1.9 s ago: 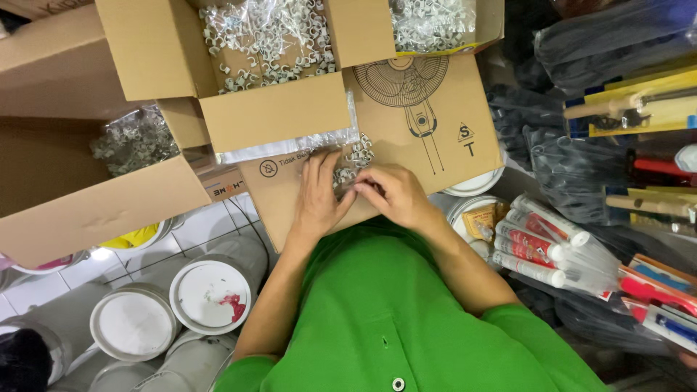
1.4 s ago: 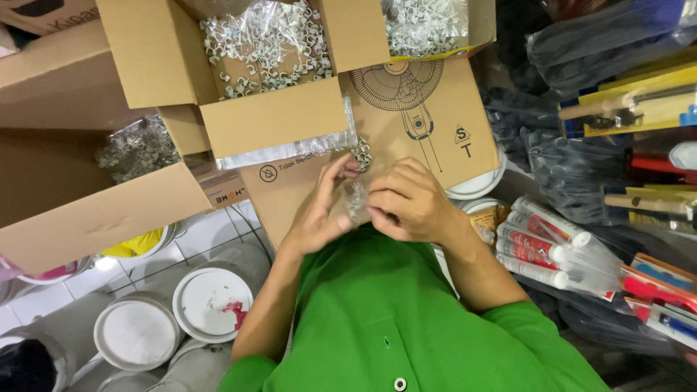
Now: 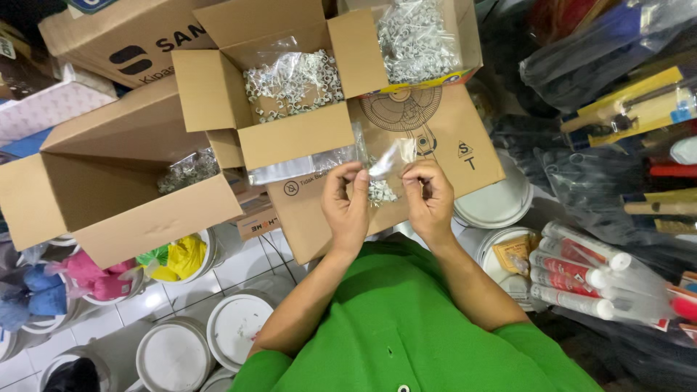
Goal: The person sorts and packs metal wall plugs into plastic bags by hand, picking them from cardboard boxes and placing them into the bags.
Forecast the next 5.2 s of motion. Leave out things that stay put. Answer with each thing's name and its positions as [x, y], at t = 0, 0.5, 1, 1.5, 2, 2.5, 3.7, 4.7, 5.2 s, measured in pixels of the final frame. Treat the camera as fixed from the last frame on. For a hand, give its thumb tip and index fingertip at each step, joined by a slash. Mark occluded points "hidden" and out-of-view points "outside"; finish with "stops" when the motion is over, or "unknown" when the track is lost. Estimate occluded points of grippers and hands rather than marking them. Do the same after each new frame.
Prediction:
small clear bag of white clips: [382, 185] [404, 188] [419, 178] [418, 178] [414, 148] [442, 82] outside hidden hidden
left hand: [364, 175]/[360, 167] [388, 177]/[390, 166] [408, 186]/[406, 172] [403, 172]/[402, 170] [406, 155]/[401, 136] [438, 83]/[427, 60] outside [349, 171]/[343, 149] [348, 174]/[344, 154]
right hand: [406, 177]/[408, 175] [422, 191]/[419, 173] [436, 179]/[430, 163] [432, 170]/[430, 160] [424, 155]/[440, 129] [459, 95]/[467, 87] outside [385, 155]/[388, 130] [359, 163]/[368, 132]

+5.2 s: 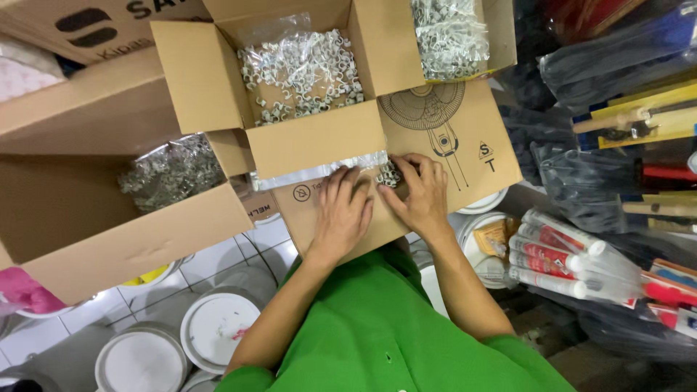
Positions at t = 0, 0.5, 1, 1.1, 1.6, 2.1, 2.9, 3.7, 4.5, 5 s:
small clear plastic bag: hidden hidden hidden hidden hidden hidden hidden [429, 123] [417, 174] [409, 175]
left hand: [370, 202]/[367, 180] [376, 205]/[369, 181] [370, 202]/[358, 174] [372, 202]/[357, 174] [372, 204]/[356, 176] [372, 204]/[357, 174] [373, 200]/[357, 172] [372, 202]/[362, 180] [405, 172]/[400, 166] [400, 174]/[394, 168]
right hand: [381, 189]/[395, 156] [385, 188]/[396, 159] [393, 153]/[388, 140] [393, 148]/[387, 136] [379, 154]/[384, 146] [388, 150]/[384, 129] [383, 146]/[391, 119] [463, 124]/[466, 119] [432, 176]/[442, 145] [423, 185]/[429, 164]

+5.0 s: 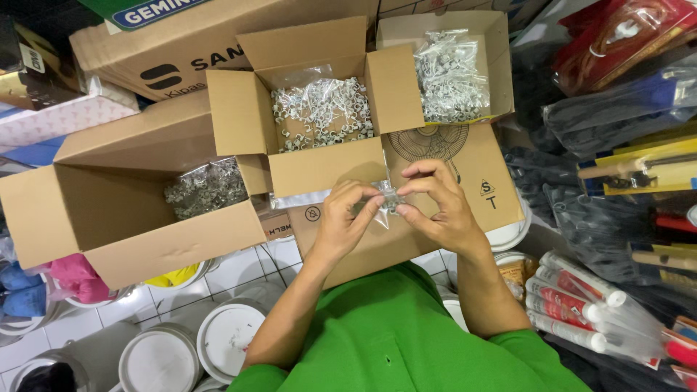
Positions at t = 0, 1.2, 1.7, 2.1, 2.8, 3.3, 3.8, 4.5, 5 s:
small clear plastic bag: [388, 201] [379, 206] [372, 208] [371, 217] [342, 185] [268, 123] [275, 119] [281, 121] [279, 126]
left hand: [382, 200]/[378, 195] [376, 210]/[366, 206] [380, 238]/[354, 185] [371, 218]/[363, 185] [339, 193]/[325, 171] [275, 130]/[258, 113] [282, 127]/[269, 110] [290, 129]/[274, 113] [289, 130]/[274, 113]
right hand: [399, 210]/[403, 192] [392, 218]/[390, 207] [383, 207]/[381, 200] [375, 230]/[370, 216] [372, 177]/[365, 165] [329, 103]/[326, 93] [319, 120]/[310, 101] [335, 119]/[328, 90] [329, 121]/[314, 93]

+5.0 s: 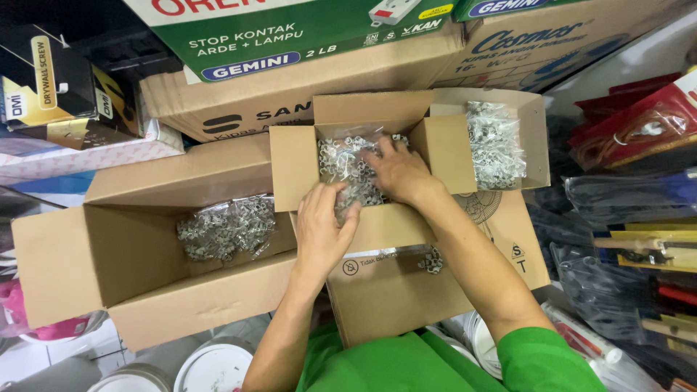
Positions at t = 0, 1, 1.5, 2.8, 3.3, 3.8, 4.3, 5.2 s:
small clear plastic bag: [347, 200] [352, 197] [353, 198] [353, 200] [344, 205] [384, 282] [417, 299] [414, 293]
handful of white clips: hidden hidden hidden hidden [393, 175] [457, 229] [443, 241] [452, 241]
left hand: [358, 206]/[344, 187] [358, 205]/[346, 187] [357, 207]/[347, 187] [356, 202]/[344, 188] [351, 208]/[340, 192] [401, 278]/[394, 264] [422, 308]/[421, 289] [421, 301]/[412, 279]
right hand: [377, 185]/[363, 154] [370, 197]/[353, 185] [374, 190]/[377, 174] [361, 206]/[357, 198] [378, 181]/[378, 181] [462, 213]/[457, 214] [441, 247]/[448, 233] [483, 271]/[486, 253]

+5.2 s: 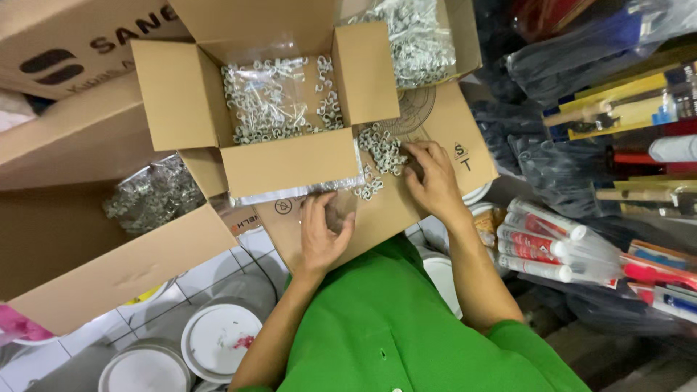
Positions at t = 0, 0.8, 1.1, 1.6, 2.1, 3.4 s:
single white clip: hidden [406, 169] [377, 190] [349, 201] hidden hidden
right hand: [410, 169]/[408, 147] [405, 173]/[409, 164] [381, 196]/[382, 186] [360, 203]/[361, 190] [399, 169]/[400, 152] [398, 168]/[400, 161]

